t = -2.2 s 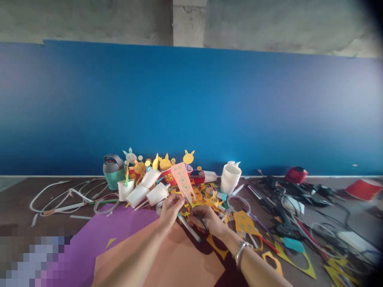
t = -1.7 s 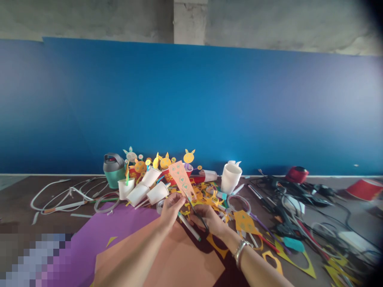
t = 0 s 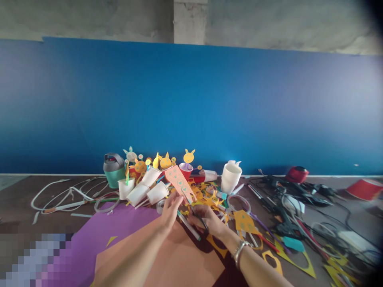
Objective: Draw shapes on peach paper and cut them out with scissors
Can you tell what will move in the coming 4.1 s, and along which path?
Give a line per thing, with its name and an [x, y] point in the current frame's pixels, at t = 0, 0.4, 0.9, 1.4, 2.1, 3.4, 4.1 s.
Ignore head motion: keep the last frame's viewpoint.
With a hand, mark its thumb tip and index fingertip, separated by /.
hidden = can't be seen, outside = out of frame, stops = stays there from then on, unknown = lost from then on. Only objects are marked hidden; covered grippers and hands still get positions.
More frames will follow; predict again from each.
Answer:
black-handled scissors: [194, 211] [194, 211] [195, 211] [194, 211] [194, 211] [205, 200] [203, 201]
left hand: [183, 196]/[186, 201] [184, 196]/[186, 201] [185, 196]/[187, 200] [185, 197]/[188, 200] [187, 198]/[188, 201] [189, 199]/[191, 200] [189, 199]/[193, 197]
right hand: [188, 219]/[192, 221] [188, 219]/[192, 220] [188, 219]/[192, 221] [188, 219]/[192, 220] [187, 219]/[191, 218] [196, 206]/[200, 199] [193, 207]/[198, 202]

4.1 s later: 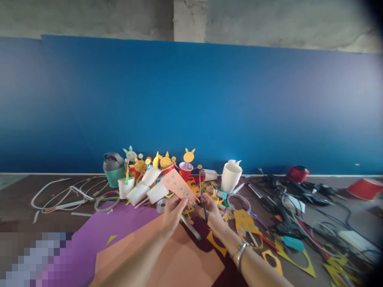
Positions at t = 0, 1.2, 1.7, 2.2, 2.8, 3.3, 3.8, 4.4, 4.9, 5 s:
peach paper strip with drawn shapes: [178, 185] [163, 189] [172, 192] [175, 196] [175, 196] [175, 196] [170, 189] [185, 190] [172, 190] [172, 191]
black-handled scissors: [203, 200] [196, 207] [196, 212] [195, 210] [194, 208] [194, 207] [196, 211] [206, 203] [195, 217] [195, 217]
left hand: [189, 198]/[193, 196] [180, 193]/[180, 192] [183, 194]/[184, 193] [188, 198]/[190, 196] [187, 197]/[189, 196] [187, 197]/[190, 196] [182, 195]/[184, 196] [195, 204]/[196, 201] [186, 196]/[184, 195] [187, 196]/[186, 195]
right hand: [193, 206]/[198, 201] [193, 212]/[193, 205] [187, 213]/[188, 208] unknown

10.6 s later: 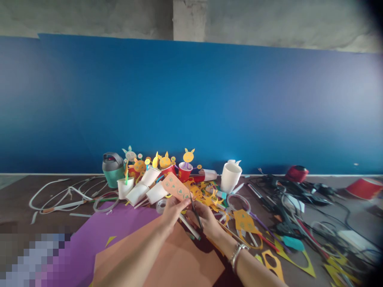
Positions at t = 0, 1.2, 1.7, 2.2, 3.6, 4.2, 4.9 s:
peach paper strip with drawn shapes: [175, 187] [176, 186] [176, 185] hidden [182, 183] [183, 182] [185, 182]
left hand: [191, 199]/[192, 196] [189, 196]/[191, 201] [189, 196]/[187, 203] unknown

